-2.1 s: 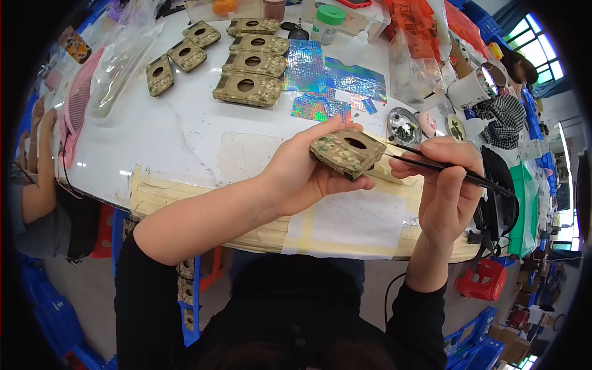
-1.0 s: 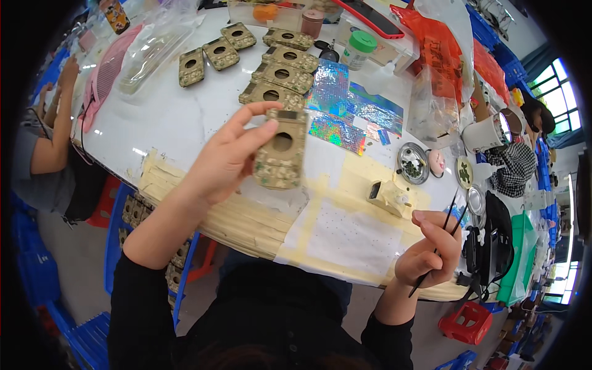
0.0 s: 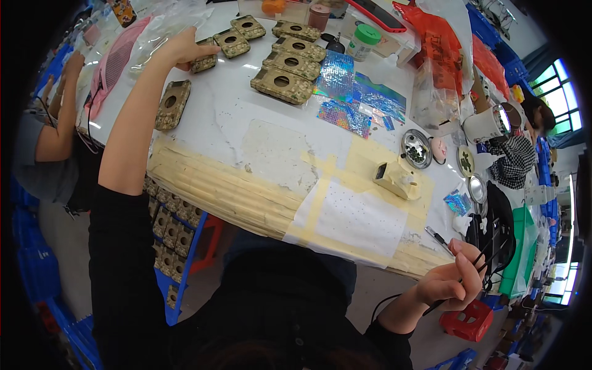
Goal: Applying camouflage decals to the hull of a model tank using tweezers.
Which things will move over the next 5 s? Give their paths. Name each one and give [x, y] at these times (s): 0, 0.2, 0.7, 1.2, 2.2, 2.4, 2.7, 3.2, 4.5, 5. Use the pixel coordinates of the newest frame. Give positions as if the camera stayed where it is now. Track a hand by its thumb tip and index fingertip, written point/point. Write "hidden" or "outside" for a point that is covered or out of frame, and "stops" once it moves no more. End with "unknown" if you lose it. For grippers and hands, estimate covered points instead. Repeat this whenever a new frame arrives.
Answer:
black tweezers: [462, 276] [464, 273] [448, 241] [429, 215] [443, 217] [432, 205] [428, 203] [426, 200] [422, 246] [409, 222]
camouflage model tank hull: [203, 56] [196, 58] [367, 78] [352, 123] [378, 154] [376, 155] [376, 157] [375, 156] [368, 137] [370, 141]
small wooden applicator stick: [413, 184] [413, 184] [413, 184] [413, 184] [419, 190] [407, 181] [403, 181] [400, 180] [414, 184] [414, 184]
left hand: [217, 48]/[194, 29] [209, 51]/[195, 26] [368, 72]/[384, 71] [362, 107]/[367, 111] [362, 117]/[379, 132] [360, 122]/[378, 135] [364, 122]/[376, 135] [362, 124]/[375, 135] [352, 98]/[371, 124] [352, 100]/[374, 126]
right hand: [460, 295]/[464, 253] [463, 287]/[464, 250] [442, 224]/[442, 216] [419, 195]/[428, 187] [414, 195]/[428, 187] [407, 181]/[417, 179] [404, 180]/[413, 179] [401, 178]/[411, 179] [408, 236]/[430, 217] [392, 216]/[393, 216]

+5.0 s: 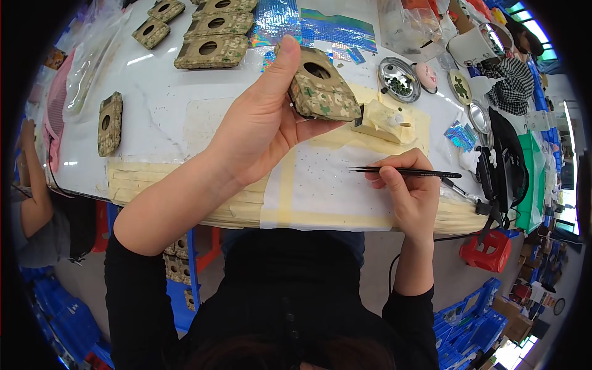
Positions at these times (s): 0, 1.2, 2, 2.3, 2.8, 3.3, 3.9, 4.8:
black tweezers: [407, 172] [404, 172] [420, 169] [445, 152] [448, 143] [468, 148] [454, 138] [448, 140]
camouflage model tank hull: [321, 82] [324, 86] [323, 88] [332, 110] [332, 106] [329, 103] stops
left hand: [284, 36]/[331, 62] [282, 39]/[332, 64] [283, 39]/[333, 65] [307, 50]/[351, 84] [298, 44]/[351, 87] [299, 49]/[333, 66] [306, 54]/[329, 63] [308, 54]/[330, 64]
right hand: [384, 168]/[386, 167] [381, 168]/[384, 169] [401, 162]/[403, 163] [417, 141]/[420, 145] [411, 130]/[413, 134] [442, 129]/[437, 130] [392, 123]/[397, 115] [387, 124]/[397, 120]

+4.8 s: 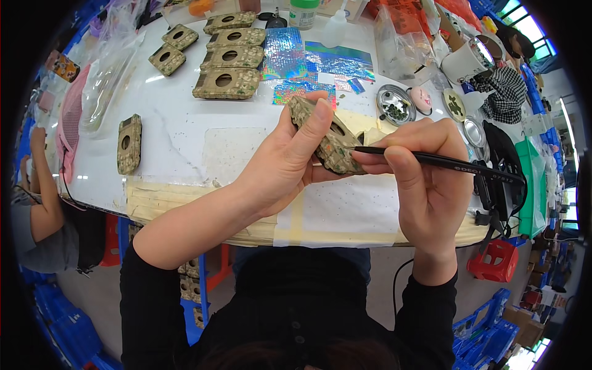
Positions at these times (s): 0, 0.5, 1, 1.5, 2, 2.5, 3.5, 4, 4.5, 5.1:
black tweezers: [433, 160] [432, 162] [432, 161] [433, 166] [434, 166] [431, 168] [431, 171] [476, 185] [419, 176] [423, 172]
small wooden applicator stick: [400, 149] [400, 149] [400, 149] [400, 149] [400, 149] [400, 149] [400, 149] [400, 149] [397, 150] [385, 145]
right hand: [381, 151]/[390, 147] [392, 151]/[399, 147] [394, 149]/[400, 146] [392, 152]/[397, 150] [385, 151]/[392, 149] [389, 156]/[396, 152] [377, 157]/[390, 153] [468, 157]/[467, 147] [405, 153]/[413, 146] [389, 147]/[393, 139]

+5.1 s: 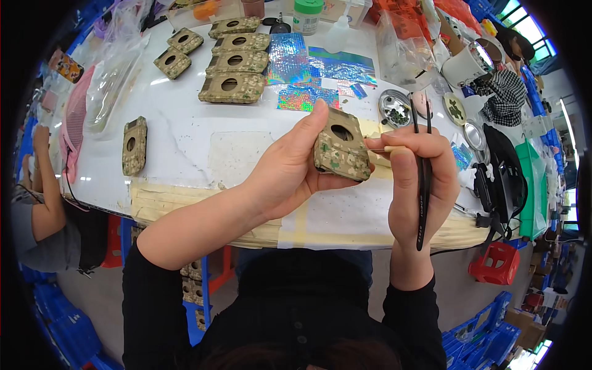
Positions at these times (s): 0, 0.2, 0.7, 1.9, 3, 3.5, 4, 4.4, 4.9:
black tweezers: [423, 174] [417, 171] [415, 170] [432, 225] [425, 234] [421, 239] [403, 245] [413, 241] [425, 231]
camouflage model tank hull: [341, 142] [342, 143] [342, 143] [324, 129] [324, 129] [335, 149] [341, 178] stops
small wooden applicator stick: [386, 149] [378, 145] [376, 145] [401, 152] stops
left hand: [318, 101]/[355, 126] [316, 100]/[355, 126] [315, 101]/[355, 125] [298, 88]/[342, 116] [298, 89]/[341, 117] [315, 102]/[356, 133] [329, 124]/[372, 154] stops
right hand: [390, 151]/[394, 143] [386, 145]/[387, 140] [382, 146]/[384, 140] [408, 223]/[415, 203] unknown

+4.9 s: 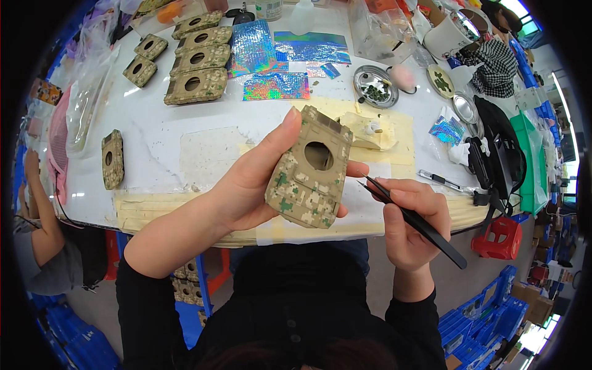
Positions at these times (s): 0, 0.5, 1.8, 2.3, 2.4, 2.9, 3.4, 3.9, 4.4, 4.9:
black tweezers: [413, 218] [423, 204] [394, 234] [381, 230] [380, 230] [382, 230] [381, 230] [382, 230] [384, 229] [419, 179]
camouflage model tank hull: [311, 166] [310, 166] [299, 141] [295, 136] [294, 137] [294, 137] [296, 138] [297, 139] [298, 140] [320, 196]
left hand: [288, 107]/[346, 132] [285, 106]/[346, 133] [260, 87]/[327, 112] [256, 88]/[321, 109] [256, 88]/[320, 109] [258, 89]/[320, 110] [260, 89]/[323, 111] [261, 89]/[325, 113] [263, 90]/[326, 114] [310, 137]/[360, 166]
right hand: [379, 203]/[394, 195] [399, 201]/[409, 186] [368, 218]/[383, 210] [357, 214]/[372, 206] [358, 213]/[372, 206] [359, 212]/[373, 205] [358, 212]/[372, 205] [358, 212]/[372, 205] [361, 212]/[375, 205] [421, 167]/[407, 176]

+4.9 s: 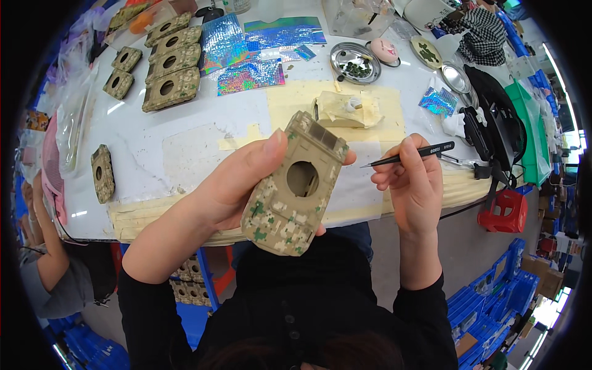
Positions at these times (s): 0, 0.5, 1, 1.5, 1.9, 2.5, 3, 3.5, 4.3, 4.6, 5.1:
black tweezers: [410, 154] [409, 147] [408, 147] [425, 160] [388, 220] [382, 220] [380, 220] [391, 221] [414, 154] [411, 147] [406, 141]
camouflage model tank hull: [296, 183] [298, 190] [297, 189] [289, 175] [282, 170] [283, 168] [282, 167] [279, 164] [280, 171] stops
left hand: [273, 122]/[340, 147] [279, 123]/[339, 164] [276, 134]/[336, 159] [264, 113]/[335, 135] [247, 102]/[333, 125] [247, 102]/[332, 124] [244, 99]/[331, 124] [244, 97]/[330, 122] [258, 106]/[334, 138] [259, 107]/[335, 136] [255, 97]/[331, 140]
right hand: [411, 142]/[396, 153] [409, 133]/[394, 145] [409, 134]/[393, 144] [414, 152]/[410, 151] [355, 200]/[382, 188] [360, 193]/[373, 188] [361, 190]/[372, 188] [367, 201]/[385, 189] [424, 138]/[393, 153] [413, 134]/[386, 150] [408, 127]/[379, 148]

